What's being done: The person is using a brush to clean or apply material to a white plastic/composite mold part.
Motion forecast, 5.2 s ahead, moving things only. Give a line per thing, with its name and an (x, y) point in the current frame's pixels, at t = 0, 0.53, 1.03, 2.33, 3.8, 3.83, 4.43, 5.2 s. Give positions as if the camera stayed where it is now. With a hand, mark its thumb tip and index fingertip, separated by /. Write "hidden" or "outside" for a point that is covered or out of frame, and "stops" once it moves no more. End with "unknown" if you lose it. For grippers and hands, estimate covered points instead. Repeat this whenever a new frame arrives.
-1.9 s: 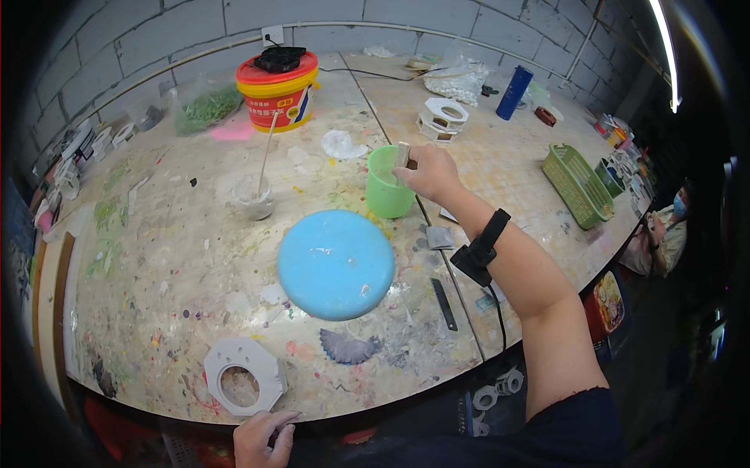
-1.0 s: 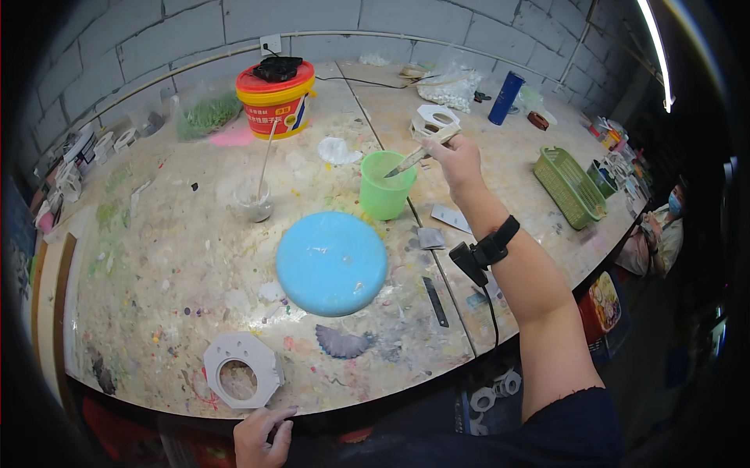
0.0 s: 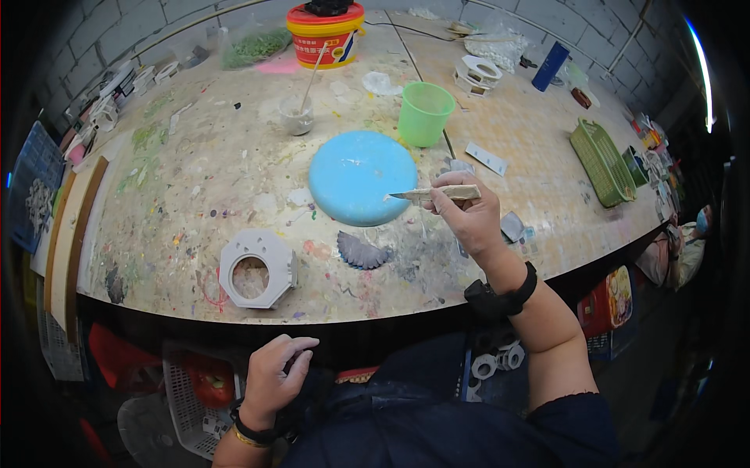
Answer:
craft knife with white wrapped handle: (438, 193) (426, 207) (425, 208) (417, 227) (417, 223) (416, 224) (416, 228) (415, 231)
right hand: (435, 194)/(433, 186) (422, 211)/(422, 200) (424, 213)/(422, 204) (424, 243)/(412, 231) (423, 237)/(413, 223) (424, 239)/(413, 225) (425, 240)/(413, 228) (428, 247)/(412, 234)

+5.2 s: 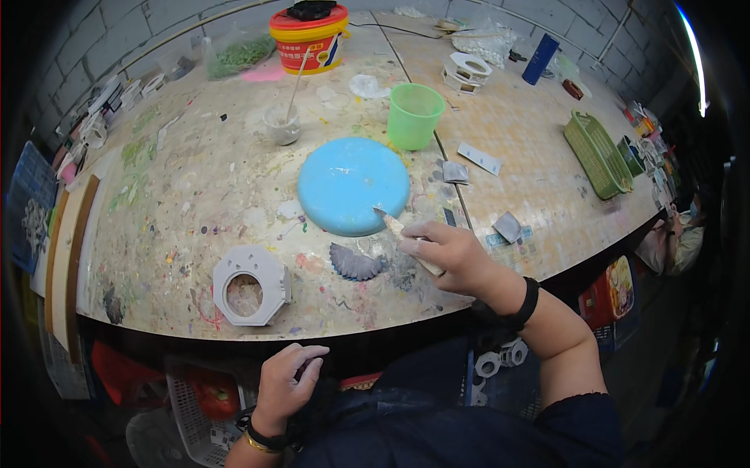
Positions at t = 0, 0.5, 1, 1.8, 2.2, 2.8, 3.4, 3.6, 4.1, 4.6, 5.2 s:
craft knife with white wrapped handle: (409, 241) (412, 240) (409, 242) (413, 237) (409, 247) (466, 235) (400, 249) (434, 251) (481, 258) (441, 220) (421, 221)
white octagonal molded part: (251, 284) (251, 284) (251, 284) (251, 284) (252, 283) (244, 282) (233, 289) (249, 290) (273, 302) (256, 299) (251, 293)
right hand: (424, 255)/(406, 245) (430, 262)/(407, 244) (425, 256)/(406, 246) (418, 254)/(405, 238) (422, 261)/(405, 249) (465, 228)/(454, 219) (404, 255)/(385, 235) (426, 241)/(412, 230) (464, 254)/(453, 234) (426, 219)/(413, 208) (404, 225)/(394, 212)

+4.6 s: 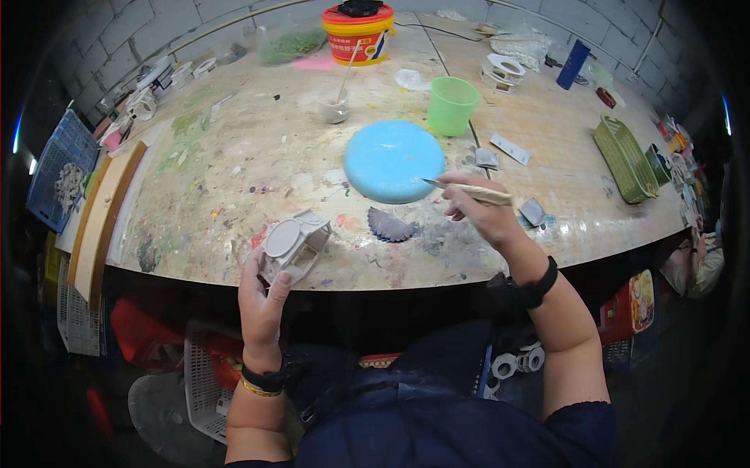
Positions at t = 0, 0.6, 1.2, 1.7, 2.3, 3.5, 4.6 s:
craft knife with white wrapped handle: (469, 191) (452, 194) (482, 200) (491, 221) (509, 259) (560, 265) (542, 232)
white octagonal molded part: (294, 247) (290, 244) (288, 243) (288, 243) (293, 249) (286, 260) (300, 263)
left hand: (285, 270)/(272, 240) (280, 265)/(265, 239) (279, 263)/(258, 239) (273, 236)/(275, 214) (283, 253)/(294, 247) (280, 279)/(261, 242) (298, 286)/(269, 242)
right hand: (455, 188)/(444, 179) (436, 196)/(428, 185) (483, 193)/(462, 185) (497, 210)/(470, 206) (515, 251)/(493, 239) (551, 243)/(559, 235) (542, 231)/(543, 222)

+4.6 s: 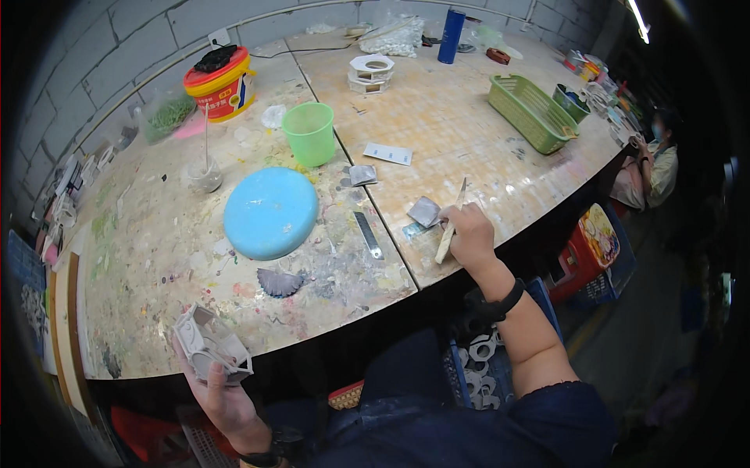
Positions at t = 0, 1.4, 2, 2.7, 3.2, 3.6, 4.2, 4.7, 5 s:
craft knife with white wrapped handle: (450, 227) (465, 215) (441, 204) (433, 270) (337, 372) (344, 371) (342, 382) stops
white octagonal molded part: (213, 344) (219, 357) (213, 383) (244, 376) (278, 376) (295, 372) (286, 375) (274, 372) (272, 372)
gray sandpaper piece: (424, 212) (424, 212) (423, 214) (383, 298) (323, 412) (332, 403) (322, 406) (316, 401) (315, 398)
left hand: (214, 367)/(184, 333) (194, 375)/(192, 347) (214, 396)/(185, 355) (253, 393)/(217, 346) (295, 402)/(253, 349) (317, 395)/(270, 351) (318, 396)/(267, 359) (316, 391)/(258, 357) (313, 389)/(266, 357)
right hand: (450, 226)/(447, 217) (445, 210)/(449, 200) (429, 211)/(439, 196) (394, 269)/(387, 242) (323, 392)/(292, 352) (332, 383)/(310, 342) (329, 383)/(320, 357) (326, 377)/(322, 360) (325, 375)/(322, 355)

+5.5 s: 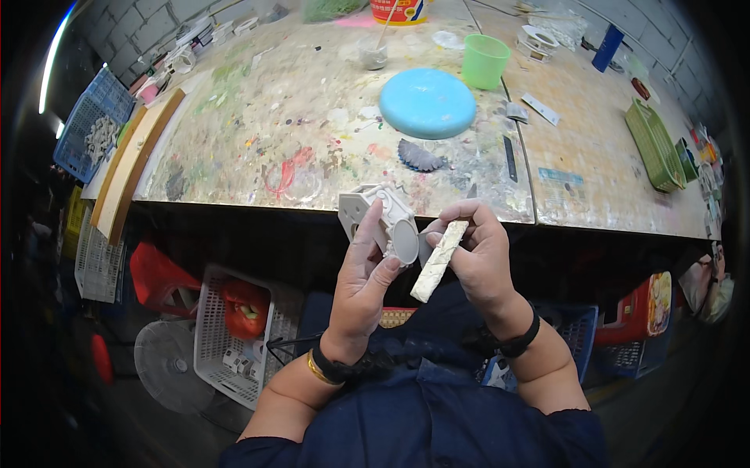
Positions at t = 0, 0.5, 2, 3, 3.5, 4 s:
craft knife with white wrapped handle: (443, 253) (443, 256) (393, 185) (409, 253) (498, 271) (465, 291)
white octagonal molded part: (379, 225) (384, 229) (377, 203) (376, 268) (394, 297) (406, 327)
gray sandpaper piece: (425, 246) (429, 241) hidden (388, 245) (402, 258) (422, 279)
left hand: (400, 259)/(376, 204) (408, 269)/(381, 220) (367, 230)/(338, 173) (394, 296)/(380, 250) (406, 317)/(386, 270) (422, 340)/(402, 297)
right hand: (433, 240)/(442, 217) (436, 235)/(447, 218) (400, 213)/(412, 159) (396, 275)/(396, 229) (505, 275)/(463, 258) (469, 294)/(440, 293)

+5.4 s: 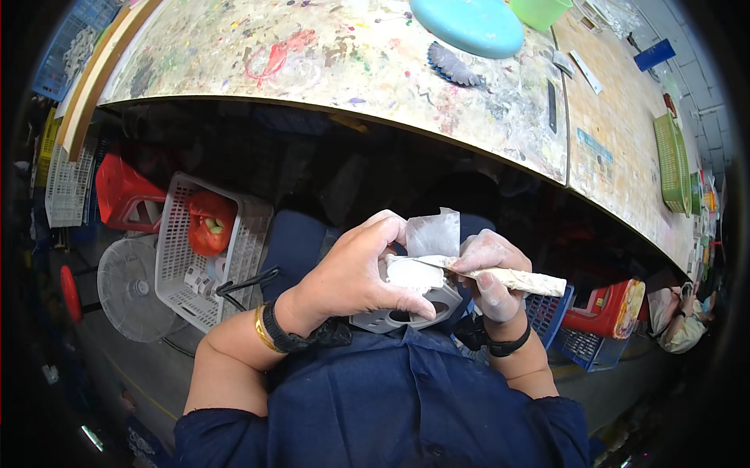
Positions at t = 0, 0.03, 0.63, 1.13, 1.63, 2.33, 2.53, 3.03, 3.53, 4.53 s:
craft knife with white wrapped handle: (490, 275) (490, 274) (506, 273) (493, 232) (485, 234) (477, 233) (475, 233) (474, 234) (481, 234) (475, 248)
white octagonal molded part: (409, 292) (409, 293) (408, 296) (411, 297) (413, 303) stops
gray sandpaper piece: (434, 234) (434, 235) (435, 241) (436, 249) (433, 256) (431, 263) (430, 265) (430, 265) (431, 263) (425, 257)
left hand: (429, 317)/(411, 247) (429, 317)/(411, 248) (431, 324)/(414, 251) (432, 311)/(420, 258) (420, 249)/(419, 266) (424, 266)/(416, 276) (426, 268)/(417, 277) (425, 268)/(417, 277) (423, 267)/(415, 276) (419, 261)/(417, 270)
right hand: (482, 278)/(458, 267) (482, 279)/(458, 268) (481, 276)/(464, 267) (494, 219)/(467, 243) (483, 217)/(465, 244) unknown

